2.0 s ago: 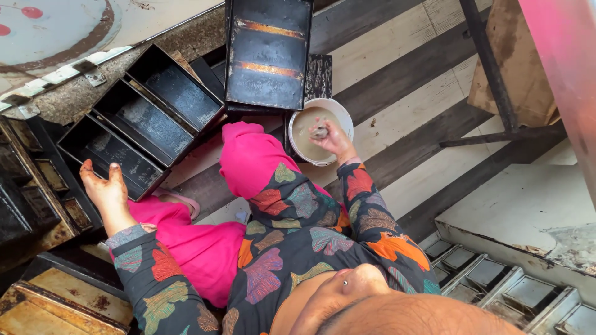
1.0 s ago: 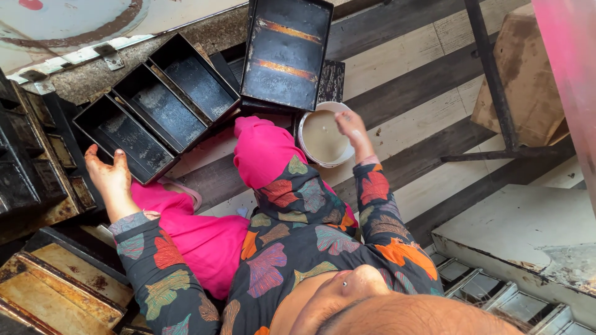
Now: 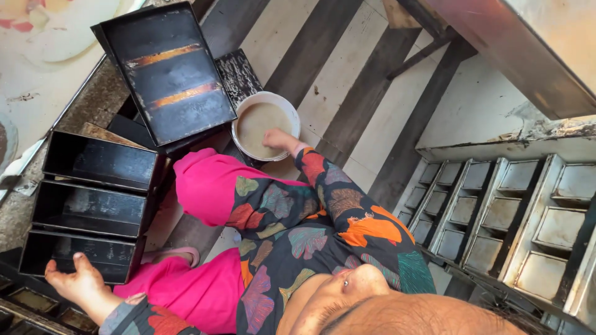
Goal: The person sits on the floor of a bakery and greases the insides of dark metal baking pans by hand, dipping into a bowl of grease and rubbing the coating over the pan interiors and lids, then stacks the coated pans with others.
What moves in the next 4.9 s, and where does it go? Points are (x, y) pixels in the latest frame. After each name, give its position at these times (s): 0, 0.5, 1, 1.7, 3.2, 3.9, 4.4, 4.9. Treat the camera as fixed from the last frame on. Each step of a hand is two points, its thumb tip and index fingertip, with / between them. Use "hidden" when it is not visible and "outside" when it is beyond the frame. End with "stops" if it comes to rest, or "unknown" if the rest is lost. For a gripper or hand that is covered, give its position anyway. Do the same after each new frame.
black three-compartment loaf pan: (91, 208) (88, 203) (74, 211) (81, 225) (91, 234) (89, 235) (89, 234) (96, 238)
small greasy rag: (266, 140) (279, 115) (265, 121) (89, 152) (85, 177) (161, 191) (168, 187) hidden
left hand: (79, 256)/(49, 258) (79, 248)/(49, 256) (69, 253)/(43, 263) (98, 234)/(67, 243) (95, 250)/(63, 261) (89, 252)/(59, 262) (89, 250)/(62, 260) (87, 253)/(65, 261)
right hand: (262, 143)/(265, 144) (271, 121)/(269, 116) (257, 115)/(254, 114) (95, 147)/(82, 142) (80, 176)/(80, 179) (165, 194)/(166, 192) (171, 184)/(173, 185) (168, 172)/(166, 169)

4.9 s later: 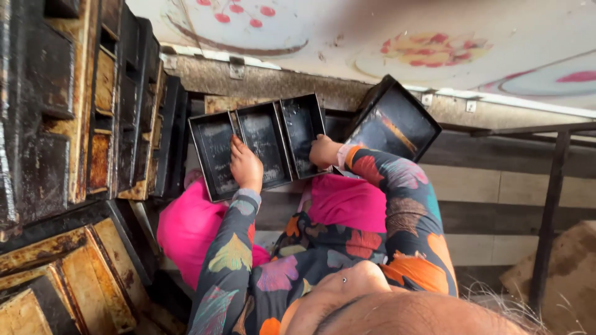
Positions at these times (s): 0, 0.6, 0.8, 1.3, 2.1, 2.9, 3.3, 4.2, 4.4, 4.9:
black three-compartment loaf pan: (260, 146) (262, 142) (263, 140) (262, 138) (261, 139) (265, 129) (265, 129) (269, 126) stops
left hand: (244, 145)/(232, 133) (246, 144)/(234, 131) (245, 142)/(233, 129) (245, 141)/(232, 128) (245, 142)/(232, 128) (214, 152)/(211, 154) (214, 152)/(210, 145) stops
right hand: (323, 164)/(324, 160) (327, 160)/(329, 158) (325, 159)/(329, 157) (294, 126)/(288, 120) (308, 154)/(309, 153) (268, 112)/(269, 110) (297, 152)/(297, 152) (271, 159)/(274, 158) (272, 163)/(277, 162) (228, 99)/(242, 104)

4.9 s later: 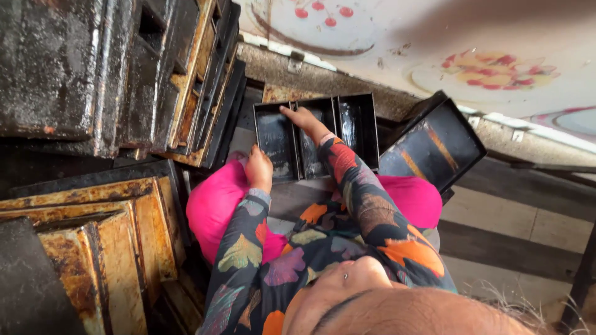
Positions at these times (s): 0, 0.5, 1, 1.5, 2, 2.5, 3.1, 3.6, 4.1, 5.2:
small greasy rag: hidden hidden (307, 115) (320, 114) (314, 119) hidden hidden (304, 115) (309, 165) hidden
left hand: (260, 152)/(254, 146) (262, 154)/(255, 144) (265, 154)/(258, 144) (262, 157)/(255, 148) (261, 157)/(254, 148) (261, 158)/(254, 148) (262, 155)/(256, 145) (262, 152)/(256, 143) (262, 144)/(255, 135) (259, 138)/(252, 130)
right hand: (283, 107)/(292, 114) (312, 182)/(306, 178) (302, 110)/(301, 110) (321, 107)/(323, 108) (308, 126)/(312, 114) (309, 171)/(310, 171) (312, 167)/(313, 168) (305, 128)/(298, 113) (312, 168)/(308, 167) (287, 130)/(289, 126)

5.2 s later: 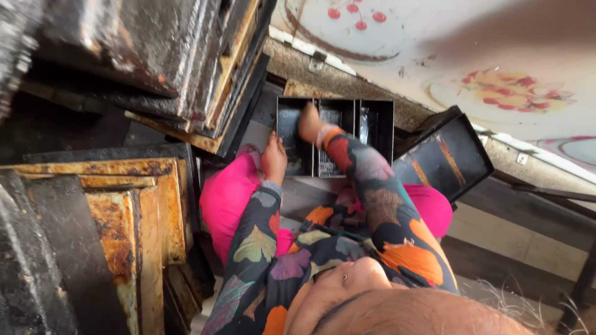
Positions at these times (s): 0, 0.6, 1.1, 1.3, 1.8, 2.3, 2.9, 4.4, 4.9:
black three-compartment loaf pan: (335, 138) (336, 142) (334, 146) (333, 145) (331, 143) (335, 150) (335, 149) (329, 151) (329, 143)
left hand: (280, 136)/(274, 129) (282, 141)/(277, 129) (280, 144)/(274, 133) (280, 144)/(274, 133) (279, 145)/(274, 133) (280, 152)/(278, 140) (281, 152)/(277, 140) (277, 151)/(273, 137) (277, 145)/(272, 133)
right hand: (306, 133)/(308, 130) (280, 174)/(279, 173) (284, 175)/(284, 174) (288, 176)/(286, 176) (297, 175)/(297, 174) (277, 118)/(277, 116) (282, 172)/(281, 167) (284, 114)/(285, 110) (293, 111)/(294, 105)

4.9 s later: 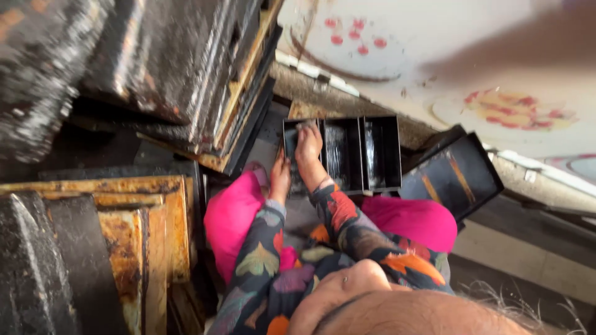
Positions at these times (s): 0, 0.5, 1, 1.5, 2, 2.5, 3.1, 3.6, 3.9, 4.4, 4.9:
black three-compartment loaf pan: (342, 154) (339, 155) (338, 157) (345, 155) (365, 176) (341, 144) stops
black pan lid with two rusty stripes: (451, 179) (451, 179) (451, 179) (451, 179) (451, 179) (451, 179) (457, 216) (513, 204) (467, 186) (348, 168) (330, 162)
small greasy rag: (305, 127) hidden hidden hidden (450, 207) (412, 304) (391, 289) (403, 294) (412, 292) (413, 284) (415, 283)
left hand: (288, 158)/(284, 146) (286, 156)/(282, 146) (285, 159)/(281, 147) (288, 155)/(285, 145) (311, 167)/(304, 155) (407, 234)/(416, 233) (430, 249)/(431, 247) (589, 238)/(571, 223) (501, 205)/(481, 199) (308, 187)/(301, 181) (284, 172)/(272, 155)
right hand: (304, 125)/(304, 120) (288, 145)/(290, 143) (296, 144)/(297, 142) (296, 188)/(298, 186) (445, 221)/(453, 216) (419, 306)/(421, 297) (393, 290)/(395, 286) (410, 289)/(408, 288) (425, 285)/(422, 288) (422, 275)/(424, 277) (426, 271)/(423, 275)

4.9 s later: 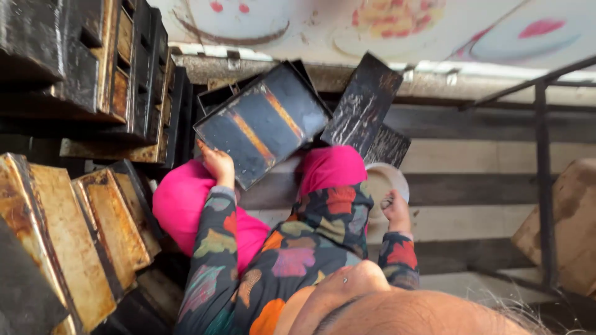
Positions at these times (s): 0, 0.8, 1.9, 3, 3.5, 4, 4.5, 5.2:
black pan lid with two rusty stripes: (264, 125) (282, 137) (279, 131) (272, 122) (275, 120) (275, 118) (271, 123) (275, 117)
left hand: (216, 147)/(197, 136) (219, 141)/(217, 136) (217, 138)/(214, 134) (212, 135)/(209, 131) (213, 134)/(211, 129) (214, 132)/(211, 127) (216, 132)/(214, 128) (219, 129)/(215, 125)
right hand: (392, 186)/(390, 191) (227, 143)/(219, 135) (252, 116)/(247, 111) (289, 130)/(283, 125) (239, 145)/(231, 136) (256, 126)/(255, 106) (318, 116)/(314, 105) (311, 133)/(311, 132)

